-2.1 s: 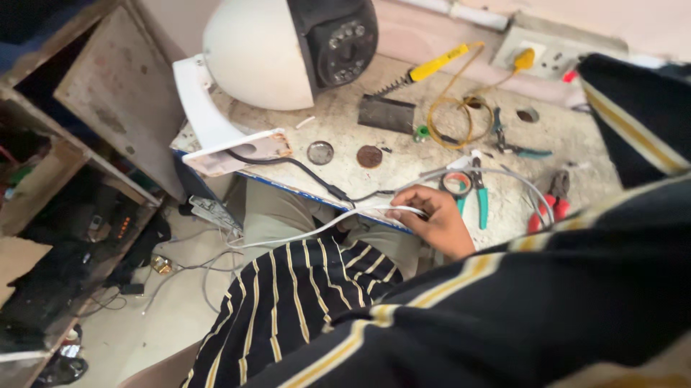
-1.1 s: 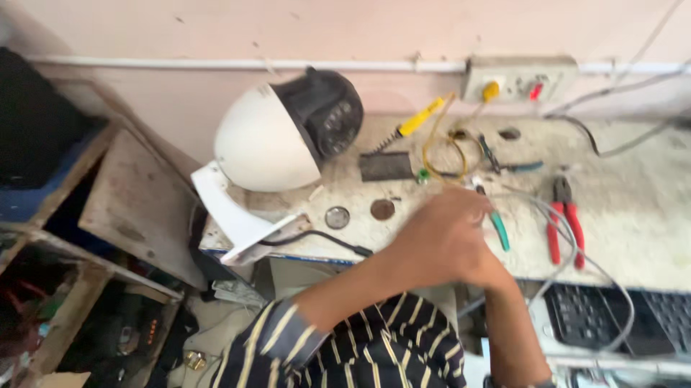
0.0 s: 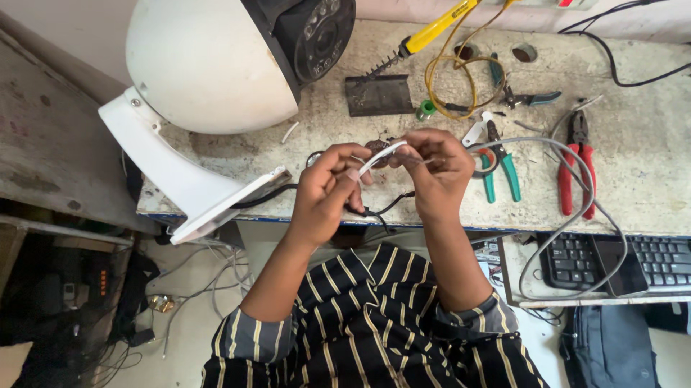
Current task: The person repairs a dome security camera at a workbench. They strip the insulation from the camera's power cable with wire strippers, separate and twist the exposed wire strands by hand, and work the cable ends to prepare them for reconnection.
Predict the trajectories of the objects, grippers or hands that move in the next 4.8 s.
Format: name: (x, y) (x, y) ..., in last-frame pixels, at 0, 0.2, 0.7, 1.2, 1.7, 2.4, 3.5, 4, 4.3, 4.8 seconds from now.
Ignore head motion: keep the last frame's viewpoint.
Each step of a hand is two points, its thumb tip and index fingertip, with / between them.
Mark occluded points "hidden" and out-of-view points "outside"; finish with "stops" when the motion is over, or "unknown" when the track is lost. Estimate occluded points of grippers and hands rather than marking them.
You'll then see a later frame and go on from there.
white cable: (365, 167) (358, 164) (350, 168) (345, 162) (330, 161) (356, 184) (350, 200) (344, 193) stops
teal-handled wire stripper: (498, 162) (498, 162) (498, 162) (498, 162) (498, 162) (498, 162) (498, 162) (514, 162) (537, 196) (446, 231)
black electrical tape roll with orange core: (483, 161) (483, 161) (483, 161) (483, 161) (483, 161) (483, 161) (483, 161) (483, 161) (427, 185) (424, 186)
left hand: (356, 173)/(367, 155) (347, 174)/(358, 146) (345, 167)/(354, 144) (345, 164)/(343, 131) (337, 155)/(332, 130) (366, 189)/(364, 172) (355, 193)/(354, 190) (353, 186)/(354, 183) stops
right hand: (401, 148)/(410, 136) (402, 148)/(415, 128) (371, 170)/(373, 161) (350, 182)/(350, 171) (363, 180)/(362, 170) (387, 166)/(389, 160) (477, 189)/(510, 167) (518, 181)/(528, 167) (517, 202)/(555, 199) (449, 249)/(442, 205)

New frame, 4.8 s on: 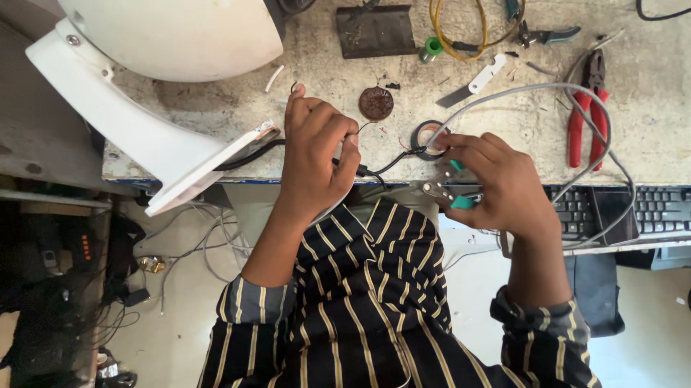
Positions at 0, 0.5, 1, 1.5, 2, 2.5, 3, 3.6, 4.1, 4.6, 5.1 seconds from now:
teal-handled wire stripper: (451, 190) (536, 177) (402, 159) (401, 159) (401, 156) (400, 159) (399, 157) (399, 155) (416, 155) (412, 151) (407, 154)
black electrical tape roll with orange core: (430, 140) (510, 116) stops
right hand: (451, 207)/(447, 160) (491, 177)/(546, 121) (378, 188)/(404, 127) (374, 183)/(401, 128) (374, 174)/(400, 128) (372, 175)/(398, 132) (374, 168)/(398, 132) (373, 163)/(401, 133) (383, 161)/(412, 133) (379, 168)/(409, 122) (375, 178)/(401, 127)

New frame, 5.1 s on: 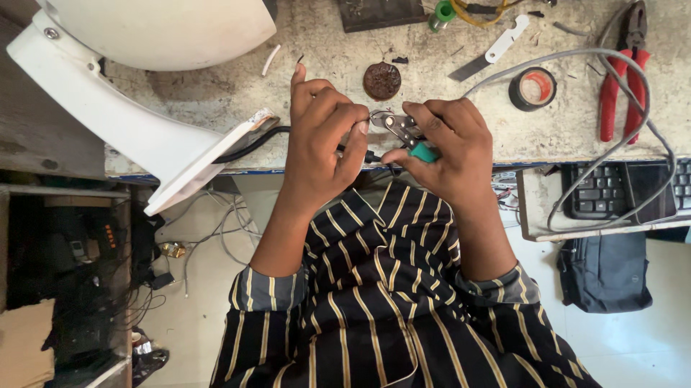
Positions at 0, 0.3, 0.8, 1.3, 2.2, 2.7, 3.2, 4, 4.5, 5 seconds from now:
teal-handled wire stripper: (413, 137) (413, 136) (414, 136) (419, 136) (452, 122) (572, 81) (531, 86) stops
right hand: (381, 162)/(407, 106) (382, 159)/(407, 108) (382, 157)/(408, 114) (386, 155)/(414, 113) (420, 131)/(448, 97) (536, 110)/(589, 71) (466, 109)/(463, 100) (392, 116)/(388, 104) (459, 63)/(457, 60) (603, 117)/(665, 93)

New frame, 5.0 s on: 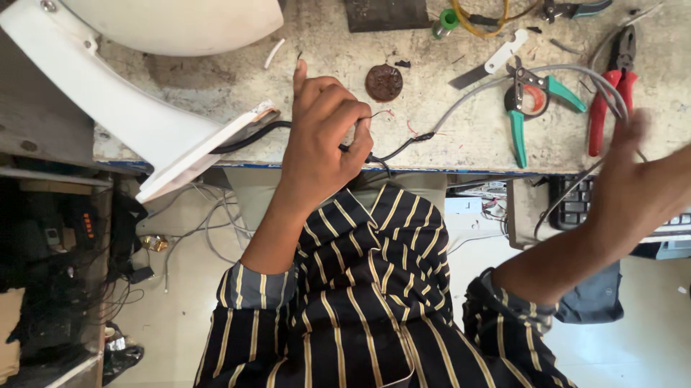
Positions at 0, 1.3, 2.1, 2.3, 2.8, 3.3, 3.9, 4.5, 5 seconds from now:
white cable: (352, 131) (351, 130) (347, 132) (345, 131) (343, 130) (348, 126) (348, 127) (351, 132) (340, 123)
teal-handled wire stripper: (530, 97) (602, 116) (412, 116) (408, 118) (401, 124) (427, 104) (520, 108) stops
long grey cable: (599, 78) (584, 200) (618, 98) (620, 96) (612, 95) (629, 101) (621, 79) stops
short thin wire piece: hidden hidden hidden hidden hidden hidden hidden (371, 112) (417, 90)
left hand: (366, 123)/(366, 118) (369, 123)/(368, 118) (368, 124)/(365, 119) (366, 124)/(363, 119) (364, 124)/(361, 117) (365, 120)/(360, 117) (366, 119)/(361, 116) (366, 127)/(369, 118) (355, 136)/(355, 131)
right hand: (594, 132)/(652, 114) (595, 191)/(610, 151) (420, 135)/(399, 91) (412, 134)/(396, 94) (405, 128)/(396, 102) (420, 115)/(430, 78) (483, 130)/(530, 104) (377, 120)/(377, 107) (423, 88)/(424, 89)

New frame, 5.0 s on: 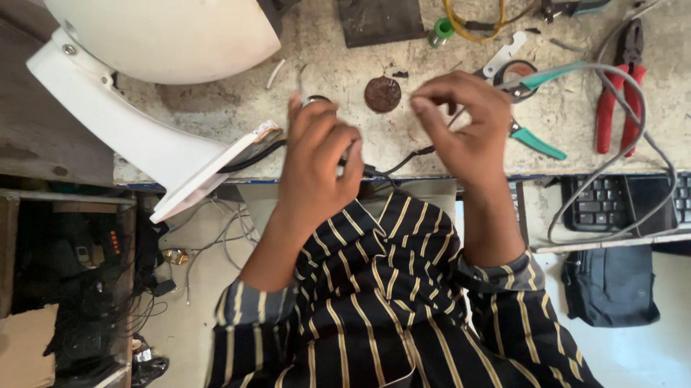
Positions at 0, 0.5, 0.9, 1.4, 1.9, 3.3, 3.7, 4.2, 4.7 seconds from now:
white cable: (337, 135) (121, 254) (156, 273) (210, 303) stops
short thin wire piece: (411, 98) (425, 96) (425, 101) (412, 116) (407, 118) (407, 117) (405, 119) (404, 122) (400, 124)
left hand: (354, 146)/(353, 141) (160, 288)/(155, 275) (351, 237)/(358, 223) (399, 119)/(413, 100) (407, 123)/(391, 117) (399, 122)/(399, 110) (392, 127)/(400, 120) (398, 131)/(388, 110) (397, 129)/(397, 106)
right hand: (417, 96)/(419, 97) (434, 93)/(439, 96) (430, 102)/(435, 101) (416, 116)/(419, 110) (415, 119)/(418, 115) stops

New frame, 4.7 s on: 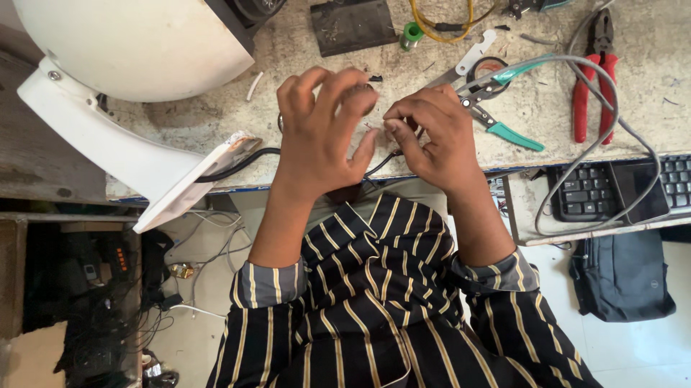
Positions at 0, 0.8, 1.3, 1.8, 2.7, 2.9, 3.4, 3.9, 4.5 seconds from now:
left hand: (374, 131)/(371, 108) (376, 131)/(365, 111) (370, 122)/(374, 113) (366, 122)/(371, 110) (372, 119)/(365, 114) (367, 125)/(361, 115) (374, 127)/(380, 122) (370, 119)/(358, 118) (373, 126)/(377, 129)

